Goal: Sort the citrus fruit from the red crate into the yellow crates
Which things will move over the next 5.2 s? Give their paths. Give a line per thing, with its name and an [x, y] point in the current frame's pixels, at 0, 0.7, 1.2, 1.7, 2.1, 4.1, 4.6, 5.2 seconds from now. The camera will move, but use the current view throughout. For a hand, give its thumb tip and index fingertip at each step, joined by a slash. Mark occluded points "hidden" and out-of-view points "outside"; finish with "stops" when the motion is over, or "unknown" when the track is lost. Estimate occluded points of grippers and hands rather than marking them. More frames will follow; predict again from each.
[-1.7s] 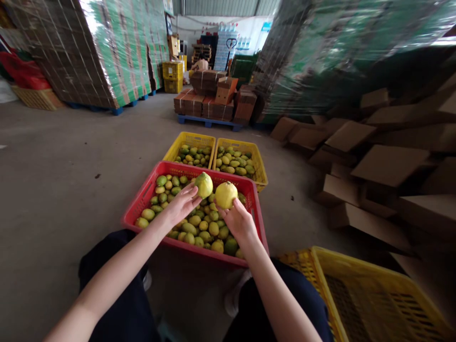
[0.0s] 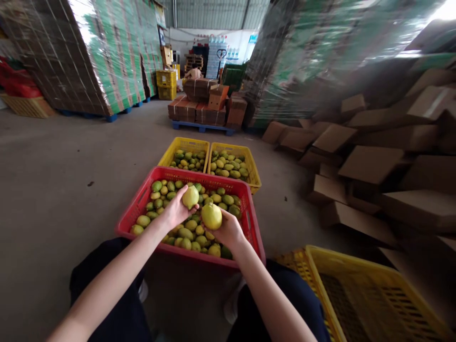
small green-yellow lemon: [190, 197] [195, 203] [199, 201] [197, 203] [193, 204] hidden hidden hidden
large round yellow lemon: [212, 216] [217, 212] [218, 207] [220, 209] [223, 208] [225, 220] hidden hidden
left hand: [189, 188]/[193, 192] [195, 196]/[201, 199] [206, 215]/[204, 193] [199, 194]/[202, 193] [190, 192]/[196, 186] unknown
right hand: [214, 208]/[209, 208] [223, 204]/[214, 205] [213, 218]/[226, 203] [220, 204]/[222, 198] [229, 196]/[223, 191] [236, 204]/[230, 210] [221, 237]/[226, 237] [228, 255]/[226, 246]

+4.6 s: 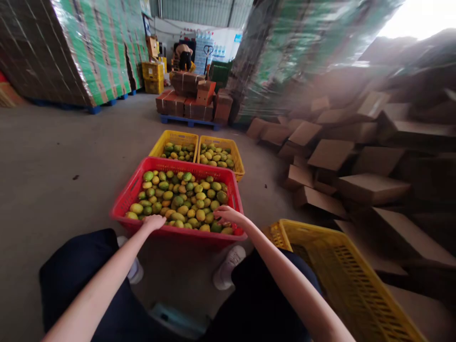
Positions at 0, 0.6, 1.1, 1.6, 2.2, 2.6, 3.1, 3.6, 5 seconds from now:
long pale green lemon: hidden hidden hidden hidden [208, 178] [222, 178] [215, 193] [211, 186] [216, 180]
left hand: [165, 218]/[162, 222] [177, 210]/[185, 199] [183, 214]/[184, 206] [186, 199]/[181, 201] unknown
right hand: [211, 213]/[216, 212] [217, 228]/[216, 221] [212, 220]/[211, 213] [208, 213]/[209, 205] [206, 173]/[206, 174] [224, 169]/[219, 174] [215, 186]/[212, 189] [207, 186]/[210, 186] [200, 185]/[214, 174]

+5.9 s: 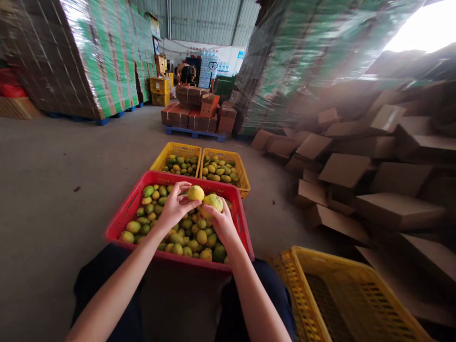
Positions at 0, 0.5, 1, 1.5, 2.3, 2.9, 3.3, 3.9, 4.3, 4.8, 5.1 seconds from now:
long pale green lemon: [212, 204] [211, 208] [211, 208] [210, 211] [209, 215] [213, 213] [213, 212] [219, 208] stops
small yellow lemon: [195, 194] [188, 200] [187, 203] [186, 204] [186, 203] [193, 202] [195, 203] [196, 203] [198, 209] stops
left hand: [201, 206]/[192, 188] [186, 192]/[198, 191] [183, 191]/[188, 193] [184, 193]/[185, 196] [185, 194]/[190, 192] [186, 194]/[198, 203] [192, 195]/[200, 203] [203, 214]/[199, 194] [205, 218]/[201, 201] stops
right hand: [204, 205]/[210, 199] [218, 194]/[210, 200] [215, 196]/[209, 198] [215, 199]/[209, 203] [213, 205]/[207, 206] [218, 206]/[209, 206] [218, 204]/[211, 205] [212, 212]/[219, 199] [208, 218]/[220, 202] stops

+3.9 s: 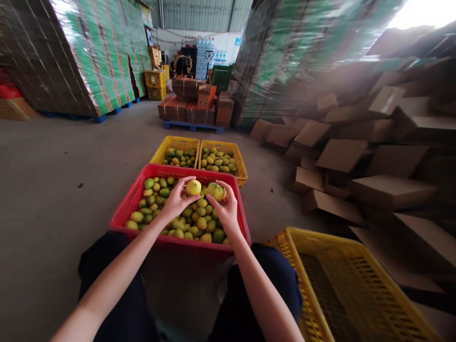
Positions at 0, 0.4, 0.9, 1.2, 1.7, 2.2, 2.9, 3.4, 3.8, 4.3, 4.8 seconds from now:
long pale green lemon: [215, 192] [214, 195] [214, 194] [214, 193] [216, 199] [212, 207] [210, 201] [228, 200] [237, 203] [200, 234] [219, 161]
small yellow lemon: [194, 188] [195, 193] [196, 193] [195, 191] [191, 191] [185, 200] [185, 199] [196, 257] [184, 179] hidden hidden
left hand: [200, 197]/[196, 180] [202, 201]/[198, 186] [202, 202]/[201, 186] [202, 200]/[200, 183] [188, 184]/[196, 180] [188, 186]/[190, 192] [183, 189]/[186, 186] [211, 235]/[213, 243] [175, 173]/[175, 179] [172, 243]/[171, 239] [168, 237]/[167, 231]
right hand: [209, 196]/[215, 183] [205, 201]/[216, 185] [206, 200]/[218, 187] [206, 200]/[218, 185] [221, 190]/[215, 189] [216, 190]/[209, 194] [217, 189]/[211, 188] [234, 190]/[231, 189] [240, 195]/[237, 192] [198, 221]/[196, 225] [228, 171]/[224, 172]

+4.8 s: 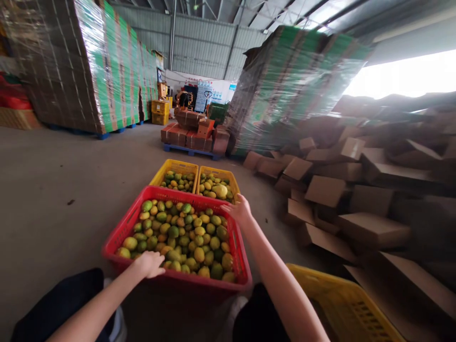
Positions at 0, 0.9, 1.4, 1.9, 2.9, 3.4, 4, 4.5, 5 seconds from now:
large green-yellow lemon: hidden hidden hidden hidden [231, 232] [234, 231] [231, 229] [227, 230] [211, 232]
left hand: [165, 270]/[162, 262] [174, 268]/[173, 260] [175, 232]/[173, 227] [163, 249]/[164, 234] [146, 247]/[148, 239] [145, 254]/[145, 247] [147, 248]/[152, 238] [152, 247]/[158, 234] [195, 229]/[190, 213]
right hand: [229, 201]/[225, 202] [239, 227]/[235, 220] [245, 228]/[240, 221] [237, 226]/[233, 221] [232, 223]/[226, 221] [237, 220]/[231, 221] [233, 217]/[227, 219] [229, 219]/[224, 219] [213, 218]/[209, 221]

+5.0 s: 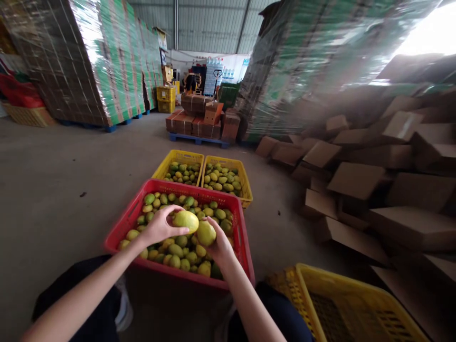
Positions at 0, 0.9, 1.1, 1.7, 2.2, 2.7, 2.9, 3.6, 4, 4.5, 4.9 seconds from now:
large green-yellow lemon: [206, 233] [194, 236] [184, 235] [204, 229] [199, 230] [201, 228] [202, 222] [200, 228] [194, 220] [199, 225] [200, 243]
large oval yellow lemon: [186, 222] [172, 214] [172, 210] [181, 229] [181, 221] [168, 217] [170, 220] [173, 223] [172, 221] [171, 223] [167, 239]
left hand: [187, 230]/[184, 211] [172, 213]/[182, 208] [173, 210]/[182, 209] [186, 228]/[185, 224] [173, 213]/[181, 209] [164, 206]/[176, 207] [166, 205]/[176, 199] [170, 210]/[176, 201] [168, 215]/[173, 208] [166, 208]/[170, 208] [167, 210]/[164, 228]
right hand: [207, 218]/[205, 219] [193, 219]/[190, 222] [186, 217]/[180, 224] [209, 214]/[201, 216] [212, 221]/[197, 219] [204, 214]/[199, 215] [209, 209]/[201, 207] [207, 213]/[204, 212] [201, 213]/[198, 212] [208, 211]/[200, 213] [206, 225]/[199, 233]

